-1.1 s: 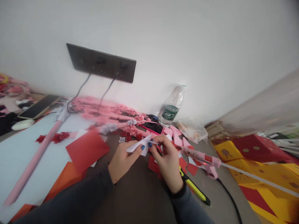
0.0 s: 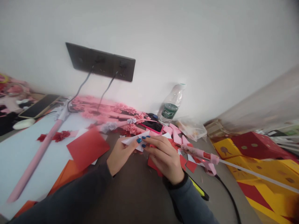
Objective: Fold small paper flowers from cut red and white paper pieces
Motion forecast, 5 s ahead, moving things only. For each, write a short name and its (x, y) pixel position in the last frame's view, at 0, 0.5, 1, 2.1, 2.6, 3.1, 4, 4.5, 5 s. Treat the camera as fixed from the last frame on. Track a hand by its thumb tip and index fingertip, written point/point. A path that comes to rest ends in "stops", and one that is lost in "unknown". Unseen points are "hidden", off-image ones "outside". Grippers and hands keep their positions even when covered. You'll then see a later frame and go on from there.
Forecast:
folded white paper: (138, 141) (138, 138) (139, 145) (138, 145) (138, 150) (142, 148) (145, 150) (139, 142) (142, 144)
left hand: (141, 139)/(143, 144) (142, 140)/(144, 135) (144, 141)/(145, 141) (142, 139)/(142, 141) (142, 140)/(137, 146) (144, 141)/(139, 147) (147, 146)/(144, 149) (142, 137)/(142, 139) (146, 141)/(146, 141)
right hand: (149, 149)/(143, 151) (144, 144)/(143, 147) (145, 142)/(146, 145) (147, 142)/(146, 146) (147, 142)/(148, 150) (150, 141)/(152, 149) (152, 139)/(152, 145) (147, 147)/(141, 147) (148, 141)/(151, 146)

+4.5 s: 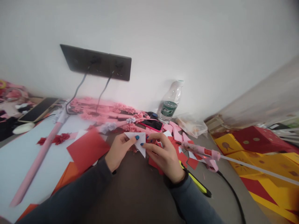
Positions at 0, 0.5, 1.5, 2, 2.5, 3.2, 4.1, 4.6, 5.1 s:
folded white paper: (139, 141) (142, 143) (142, 138) (142, 138) (141, 141) (142, 139) (144, 140) (145, 140) (142, 145)
left hand: (141, 136)/(142, 138) (146, 140)/(146, 140) (144, 139)/(143, 143) (146, 141)/(143, 143) (146, 141)/(143, 147) (144, 142)/(143, 147) (147, 146)/(143, 152) (150, 150)/(145, 152) (146, 145)/(146, 148)
right hand: (147, 146)/(141, 147) (148, 140)/(151, 145) (149, 140)/(151, 144) (147, 143)/(152, 146) (148, 146)/(152, 147) (148, 145)/(148, 149) (149, 143)/(154, 149) stops

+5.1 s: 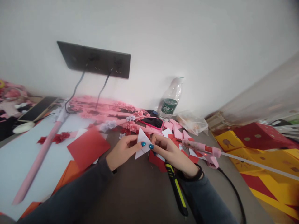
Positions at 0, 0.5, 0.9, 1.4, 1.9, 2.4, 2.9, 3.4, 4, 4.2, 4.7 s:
folded white paper: (143, 142) (143, 141) (146, 150) (144, 152) (144, 153) (146, 163) (147, 153) (148, 147) (146, 154) (147, 152) (145, 148)
left hand: (147, 143)/(146, 146) (145, 142)/(144, 139) (144, 144)/(143, 144) (144, 142)/(141, 144) (145, 144)/(142, 143) (151, 155)/(142, 146) (150, 154)/(142, 152) (151, 148)/(149, 146) (148, 144)/(144, 156) (151, 151)/(145, 158) (146, 145)/(148, 150)
right hand: (149, 143)/(155, 149) (148, 140)/(152, 143) (145, 144)/(150, 148) (145, 145)/(149, 151) (143, 145)/(149, 151) (145, 146)/(149, 156) (150, 142)/(156, 151) (155, 137)/(157, 147) (151, 141)/(156, 151) (152, 140)/(155, 150) (150, 139)/(153, 144)

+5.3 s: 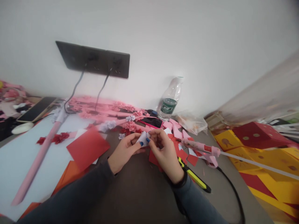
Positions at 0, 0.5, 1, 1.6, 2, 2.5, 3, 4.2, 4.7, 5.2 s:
folded white paper: (143, 140) (142, 141) (143, 144) (138, 143) (141, 142) (141, 144) (142, 147) (141, 140) (143, 140) (143, 140)
left hand: (147, 143)/(148, 138) (145, 142)/(149, 138) (147, 145)/(149, 136) (142, 136)/(142, 132) (144, 139)/(143, 135) (143, 139)/(143, 142) (145, 140)/(143, 143) (140, 141)/(143, 135) (136, 140)/(143, 134) (136, 140)/(138, 139)
right hand: (150, 140)/(149, 136) (152, 141)/(150, 139) (152, 138)/(148, 139) (146, 142)/(139, 139) (148, 137)/(151, 141) (144, 141)/(149, 147) (142, 144)/(148, 151) (144, 143)/(150, 150) (144, 142)/(147, 147) (142, 143)/(143, 143)

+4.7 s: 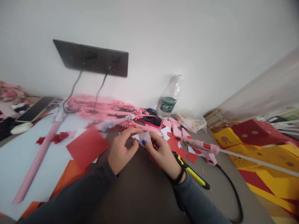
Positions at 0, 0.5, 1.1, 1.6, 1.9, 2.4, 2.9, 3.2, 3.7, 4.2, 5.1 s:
left hand: (136, 139)/(143, 132) (135, 138)/(138, 138) (139, 132)/(141, 134) (143, 136)/(140, 144) (143, 137)/(137, 143) (141, 138)/(135, 145) (142, 139)/(137, 145) (144, 139)/(140, 145) (144, 138)/(138, 147) (144, 139)/(137, 148) (144, 136)/(145, 137)
right hand: (143, 140)/(146, 146) (141, 142)/(143, 142) (144, 139)/(145, 141) (144, 141)/(147, 140) (145, 140)/(145, 139) (144, 139)/(146, 142) (145, 139)/(146, 142) (145, 139)/(147, 142) (142, 141)/(145, 145) (144, 139)/(147, 143) (144, 143)/(142, 137)

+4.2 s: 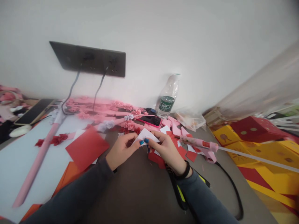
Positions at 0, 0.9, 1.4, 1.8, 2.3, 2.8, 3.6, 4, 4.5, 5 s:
folded white paper: (145, 138) (140, 139) (140, 142) (140, 143) (140, 140) (139, 140) (141, 143) (143, 135) (144, 135) (145, 138)
left hand: (143, 139)/(136, 148) (143, 136)/(144, 137) (145, 141)/(146, 136) (145, 142)/(146, 138) (141, 139)/(143, 137) (142, 139)/(141, 140) (142, 139)/(142, 138) (140, 142)/(143, 138) (140, 141)/(144, 140) (143, 142)/(143, 136)
right hand: (143, 139)/(146, 143) (143, 143)/(141, 137) (147, 138)/(147, 143) (146, 137)/(149, 142) (146, 138)/(146, 136) (143, 139)/(145, 139) (141, 141)/(146, 148) (147, 135)/(150, 142) stops

